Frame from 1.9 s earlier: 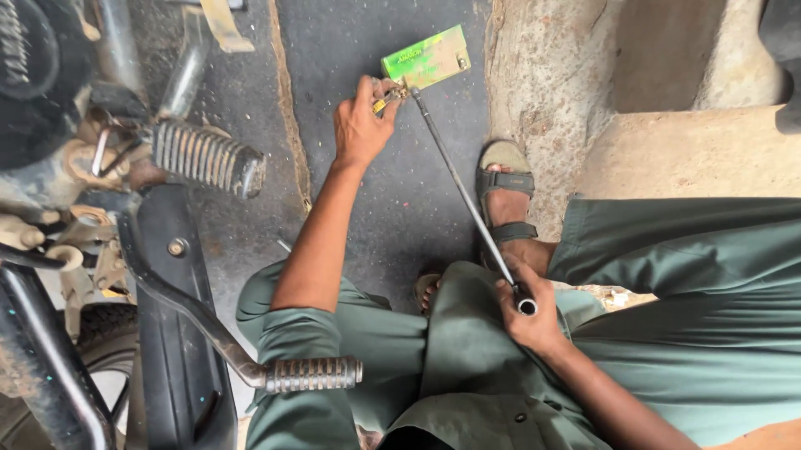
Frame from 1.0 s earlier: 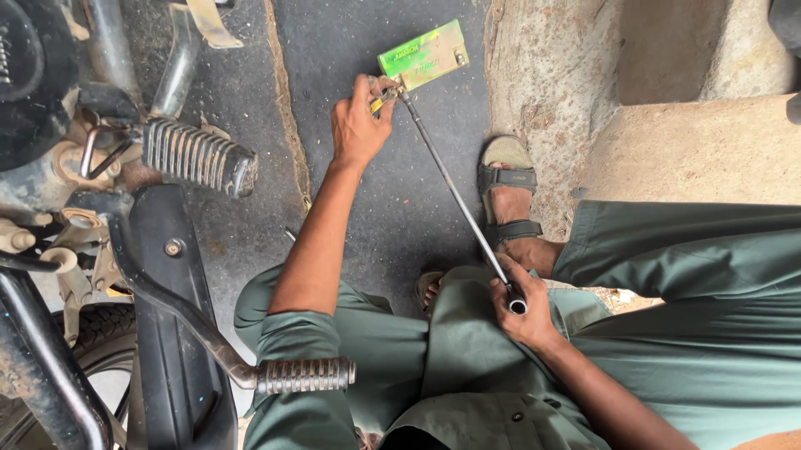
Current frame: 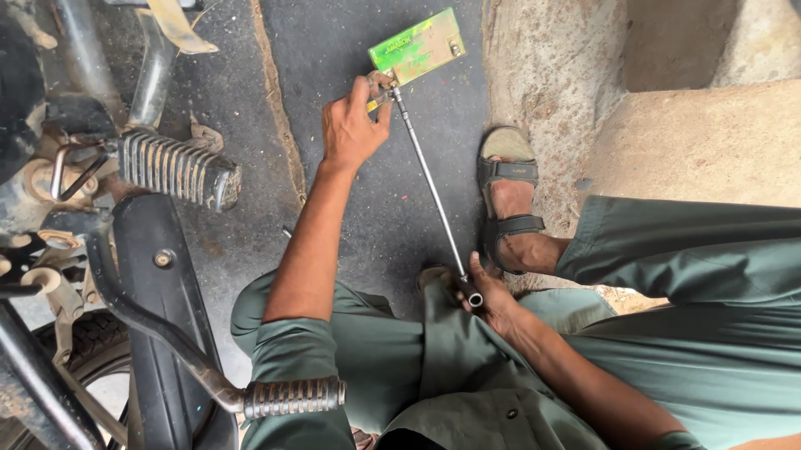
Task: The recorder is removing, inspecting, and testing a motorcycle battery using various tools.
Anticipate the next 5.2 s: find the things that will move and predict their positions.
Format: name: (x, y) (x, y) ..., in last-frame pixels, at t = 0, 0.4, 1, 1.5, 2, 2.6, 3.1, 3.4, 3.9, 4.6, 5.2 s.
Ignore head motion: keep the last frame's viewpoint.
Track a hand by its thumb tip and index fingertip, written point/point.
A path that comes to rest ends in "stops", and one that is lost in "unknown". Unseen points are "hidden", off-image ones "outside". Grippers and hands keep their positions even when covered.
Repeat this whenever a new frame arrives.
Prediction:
T-handle socket wrench: (433, 190) (432, 187) (442, 186) (433, 196) (464, 178) (453, 180) stops
bunch of small metal tools with yellow handle: (376, 103) (375, 106) (375, 111) (378, 110) (384, 107) (384, 116) (380, 115) (344, 100) stops
left hand: (386, 102)/(371, 90) (385, 107)/(372, 95) (384, 110)/(369, 94) (387, 112)/(371, 87) (392, 106)/(377, 85) (399, 112)/(376, 94) (394, 112)/(373, 95) (388, 83)/(352, 84) (391, 87)/(355, 80) (393, 87)/(350, 75) (392, 86)/(347, 79)
right hand: (478, 255)/(458, 273) (480, 278)/(468, 283) (489, 278)/(480, 263) (469, 300)/(465, 279) (538, 224)/(516, 245) (520, 266)/(531, 237) (519, 241)/(499, 269) (525, 240)/(502, 264) (523, 250)/(511, 250) (525, 245)/(513, 242) (524, 240)/(506, 253)

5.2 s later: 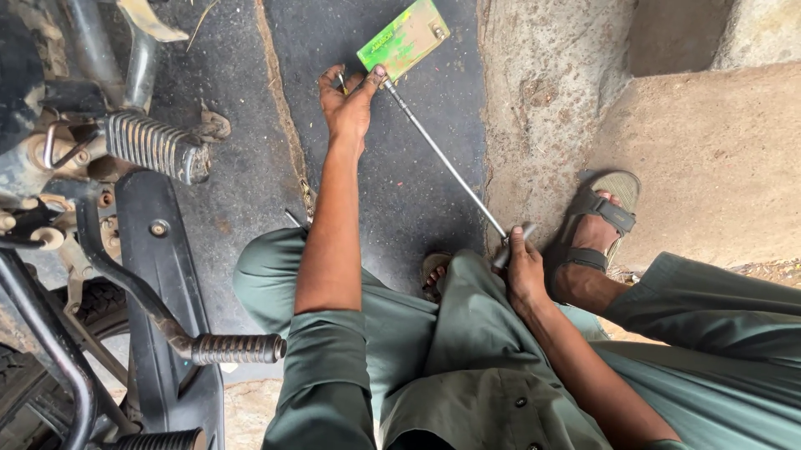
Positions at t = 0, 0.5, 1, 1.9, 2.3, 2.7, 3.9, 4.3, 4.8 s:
bunch of small metal tools with yellow handle: (343, 84) (344, 81) (345, 84) (374, 72) hidden hidden (374, 68) (373, 71) hidden
left hand: (382, 70)/(342, 63) (382, 70)/(344, 64) (347, 96)/(341, 79) (367, 74)/(367, 64) (377, 74)/(367, 55) (363, 74)/(367, 59) (361, 78)/(369, 66) (360, 81)/(369, 73) (358, 79)/(367, 72)
right hand: (515, 229)/(499, 242) (498, 247)/(502, 239) (517, 232)/(499, 257) (527, 228)/(505, 250) (535, 229)/(526, 227) (509, 241)/(496, 259) (516, 229)/(508, 265) (524, 235)/(515, 230) (515, 228)/(492, 253)

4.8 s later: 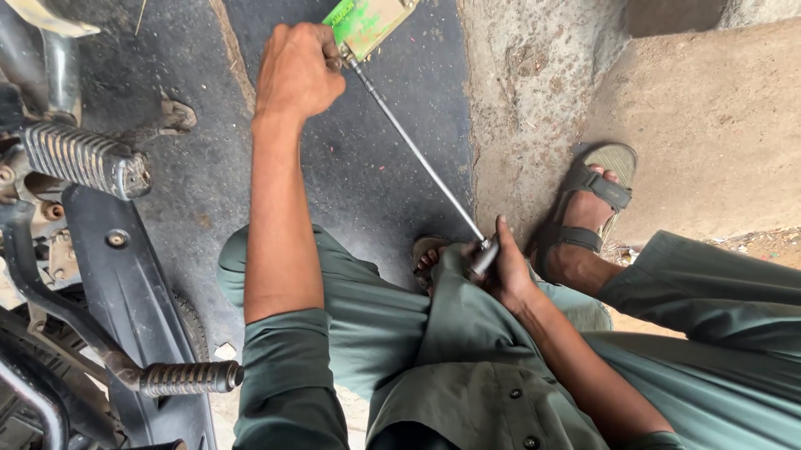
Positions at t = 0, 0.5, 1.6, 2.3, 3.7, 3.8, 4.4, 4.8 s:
T-handle socket wrench: (419, 154) (426, 150) (424, 153) (419, 156) (422, 154) (423, 154) (426, 161) (388, 144)
left hand: (322, 67)/(331, 58) (319, 69)/(328, 56) (324, 73)/(331, 58) (321, 70)/(332, 59) (318, 70)/(326, 56) (317, 69)/(326, 55) (303, 68)/(308, 59) (405, 149)/(420, 124)
right hand: (504, 214)/(480, 242) (492, 236)/(502, 216) (518, 208)/(480, 244) (497, 224)/(473, 257) (495, 208)/(478, 246) (493, 208)/(478, 245) (479, 220)/(475, 231) (442, 198)/(434, 202)

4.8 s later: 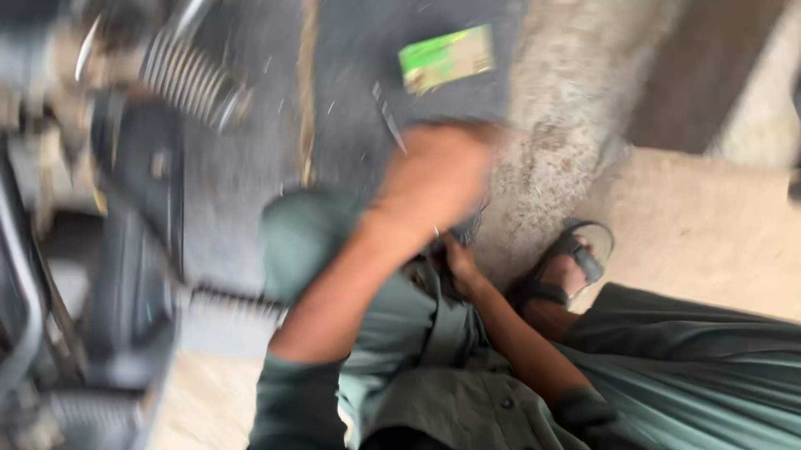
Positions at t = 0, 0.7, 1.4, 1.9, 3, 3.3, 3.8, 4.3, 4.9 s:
green motorcycle battery: (447, 59) (447, 59) (506, 157) hidden hidden hidden hidden hidden hidden
T-handle socket wrench: (413, 169) (383, 147) (383, 147) (383, 147) hidden hidden hidden hidden hidden
left hand: (467, 166)/(483, 150) (328, 226)/(316, 226) (505, 403)/(349, 348) unknown
right hand: (446, 231)/(437, 233) (461, 108)/(460, 29) (552, 187)/(556, 112) unknown

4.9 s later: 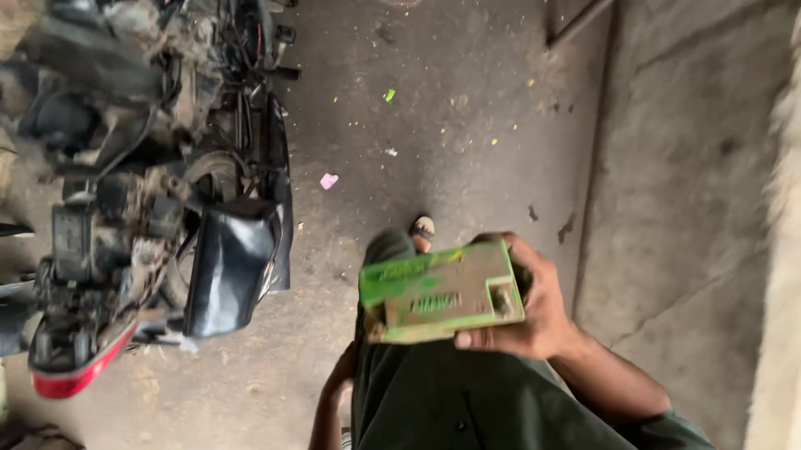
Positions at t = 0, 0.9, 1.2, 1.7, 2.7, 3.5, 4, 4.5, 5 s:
green motorcycle battery: (441, 292) outside outside outside outside outside outside stops
left hand: (358, 340)/(362, 340) outside outside outside outside outside outside outside outside
right hand: (460, 341)/(466, 257) outside outside outside outside outside outside outside outside

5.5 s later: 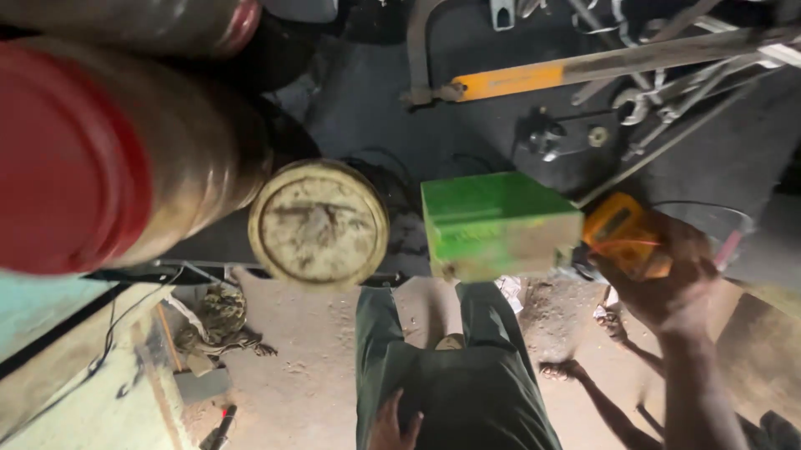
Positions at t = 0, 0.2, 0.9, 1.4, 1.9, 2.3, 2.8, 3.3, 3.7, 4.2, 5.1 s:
orange multimeter with leads: (632, 238) (629, 237) (635, 262) stops
thin flat metal file: (645, 44) (645, 44) (645, 44) (669, 19) (688, 179) (554, 357) (485, 300) (466, 270) (384, 352) (471, 287) (450, 367)
left hand: (417, 412)/(396, 384) (420, 407)/(401, 379) (473, 422)/(451, 376) (454, 443)/(431, 402) (480, 431)/(460, 383) (577, 418)/(577, 398) (445, 358)/(412, 310) (444, 273)/(451, 213) (453, 275)/(453, 214) (437, 273)/(452, 215) (436, 273)/(450, 215)
right hand: (593, 258)/(642, 217) (591, 254)/(640, 221) (601, 284)/(658, 233) (614, 78)/(601, 95) (670, 276)/(644, 283) (554, 448)/(539, 428) (486, 308)/(491, 309) (468, 291)/(467, 289) (413, 348)/(414, 350) (471, 291)/(473, 287) (457, 303)/(468, 321)

